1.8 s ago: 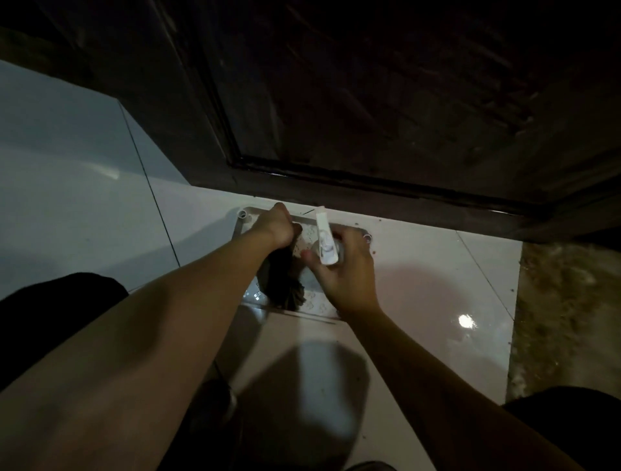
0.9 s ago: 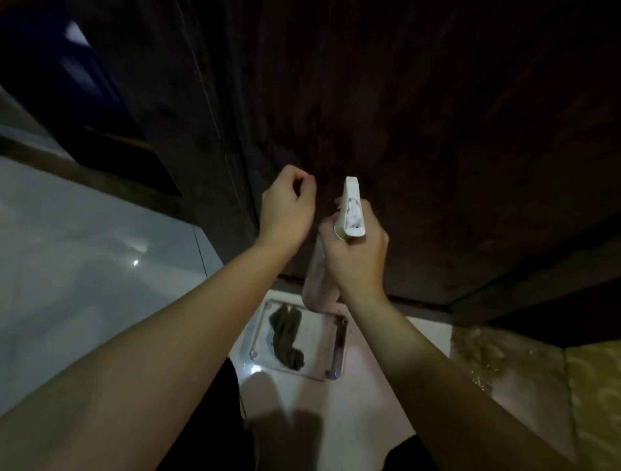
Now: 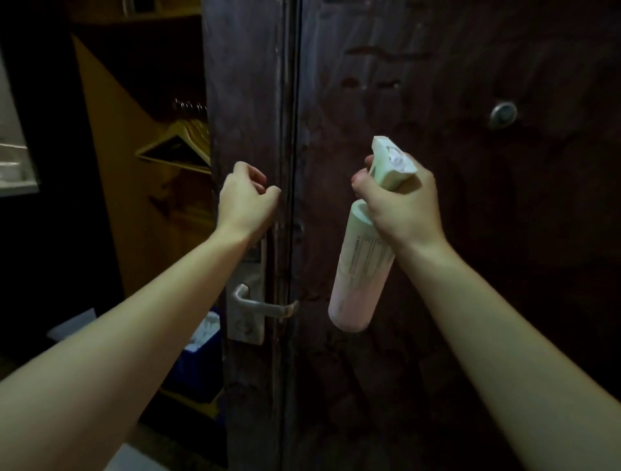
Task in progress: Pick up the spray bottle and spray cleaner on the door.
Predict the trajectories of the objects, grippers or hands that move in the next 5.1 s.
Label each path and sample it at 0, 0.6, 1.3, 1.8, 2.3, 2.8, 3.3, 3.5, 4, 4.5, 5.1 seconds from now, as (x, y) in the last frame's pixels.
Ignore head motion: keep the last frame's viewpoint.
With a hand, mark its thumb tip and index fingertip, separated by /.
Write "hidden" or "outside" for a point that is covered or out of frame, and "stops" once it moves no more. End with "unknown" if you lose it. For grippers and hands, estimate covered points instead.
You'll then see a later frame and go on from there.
translucent spray bottle with white trigger: (367, 248) (303, 240) (285, 250) (295, 242) (290, 223) (278, 228) (303, 226) (309, 230) (313, 230) (319, 226) (311, 218)
left hand: (274, 185)/(263, 180) (254, 174)/(246, 167) (249, 199)/(240, 189) (249, 193)/(238, 180) (245, 176)/(235, 161) (247, 176)/(233, 157) (256, 179)/(237, 160) (259, 181)/(239, 159) (263, 180)/(243, 157) (269, 181)/(252, 160) (272, 175)/(254, 159)
right hand: (356, 173)/(361, 163) (284, 179)/(286, 180) (261, 192)/(270, 195) (271, 184)/(280, 185) (269, 167)/(276, 170) (253, 170)/(261, 173) (288, 171)/(296, 174) (293, 171)/(302, 172) (300, 174)/(308, 177) (308, 175)/(314, 178) (301, 159)/(309, 159)

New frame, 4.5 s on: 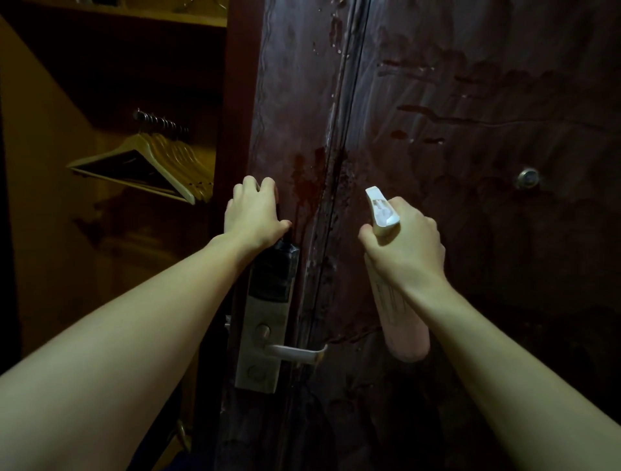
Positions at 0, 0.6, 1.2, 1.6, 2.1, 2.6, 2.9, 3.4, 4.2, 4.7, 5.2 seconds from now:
translucent spray bottle with white trigger: (393, 286) (374, 275) (429, 218) (463, 221) (493, 229) (520, 226) (532, 219) (569, 240) (609, 278) outside outside
left hand: (292, 221)/(271, 195) (297, 215)/(276, 195) (337, 157)/(319, 140) (345, 151)/(322, 123) (388, 163)/(359, 117) (405, 170)/(384, 109) (413, 165)/(393, 105) (453, 179)/(458, 122) (490, 197)/(503, 143) (514, 205)/(529, 152) (556, 217)/(565, 161)
right hand: (369, 224)/(382, 229) (360, 204)/(366, 205) (416, 139)/(422, 143) (454, 143)/(459, 146) (493, 151)/(496, 156) (526, 136)/(532, 148) (556, 121)/(549, 148) (580, 159)/(587, 174) (620, 202)/outside outside outside

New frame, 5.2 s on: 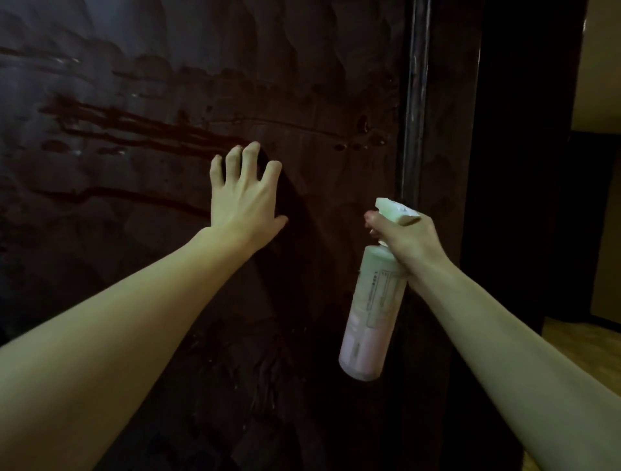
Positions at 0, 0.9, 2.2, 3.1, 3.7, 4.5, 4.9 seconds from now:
translucent spray bottle with white trigger: (376, 293) (391, 295) (399, 332) (343, 384) (272, 407) (234, 427) (252, 417)
left hand: (286, 217)/(275, 160) (298, 220)/(285, 162) (307, 226)/(296, 170) (261, 286)/(258, 223) (206, 310)/(195, 244) (172, 328)/(162, 261) (183, 327)/(175, 260)
right hand: (364, 214)/(369, 212) (393, 229)/(397, 229) (365, 275)/(369, 273) (302, 315)/(315, 318) (242, 327)/(260, 334) (227, 337)/(239, 346) (248, 332)/(257, 342)

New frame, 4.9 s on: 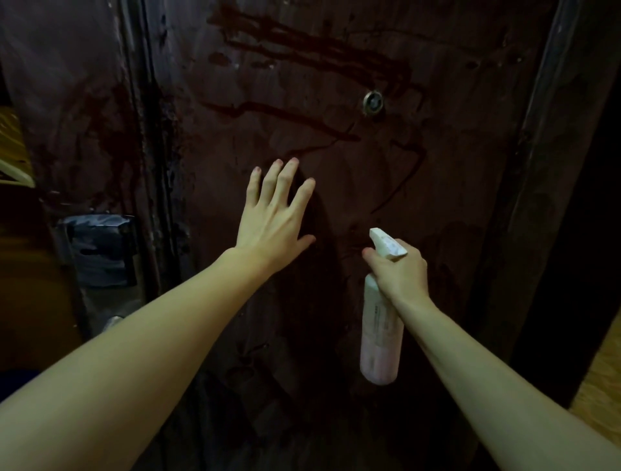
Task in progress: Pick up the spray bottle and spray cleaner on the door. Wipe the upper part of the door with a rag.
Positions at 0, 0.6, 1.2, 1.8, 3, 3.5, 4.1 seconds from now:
translucent spray bottle with white trigger: (382, 311) (371, 330) outside outside outside outside outside
left hand: (308, 239)/(306, 178) (310, 251)/(307, 198) (314, 445)/(310, 424) outside outside outside outside
right hand: (366, 247)/(374, 256) (348, 272)/(359, 274) outside/(340, 466) outside outside outside outside

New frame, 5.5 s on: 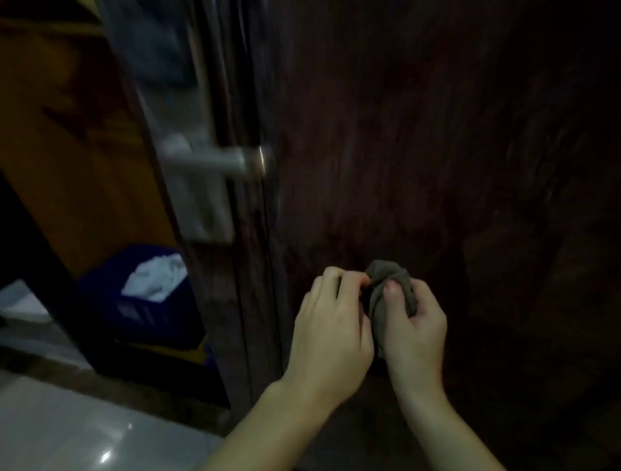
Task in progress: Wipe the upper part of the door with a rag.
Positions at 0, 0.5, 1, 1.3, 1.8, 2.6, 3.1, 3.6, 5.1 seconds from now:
dark olive rag: (386, 296) hidden outside outside outside outside outside outside outside
left hand: (362, 305)/(370, 280) outside outside outside outside outside outside outside outside
right hand: (389, 283)/(379, 282) outside outside outside outside outside outside outside outside

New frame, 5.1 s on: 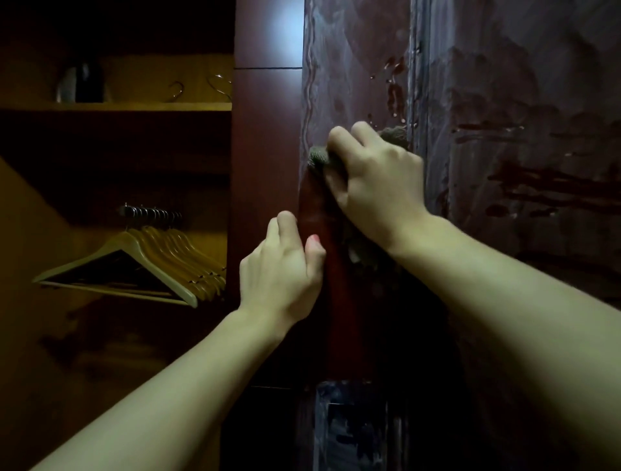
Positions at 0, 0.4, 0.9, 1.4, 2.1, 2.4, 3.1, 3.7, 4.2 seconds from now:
dark olive rag: (354, 175) (365, 184) (324, 190) (393, 194) (400, 111) (399, 146) (408, 69) (329, 94) (316, 63)
left hand: (317, 232)/(297, 234) (318, 210)/(297, 217) (318, 197)/(299, 202) (322, 146)/(297, 159) (323, 130)/(300, 146) (322, 115)/(299, 132) (320, 106)/(300, 126) (307, 128)/(300, 128) (309, 127)/(301, 138)
right hand: (320, 155)/(337, 154) (349, 137)/(363, 126) (284, 169)/(298, 165) (377, 156)/(394, 150) (394, 72)/(410, 59) (387, 130)/(401, 122) (392, 69)/(397, 27) (317, 129)/(306, 115) (306, 91)/(296, 82)

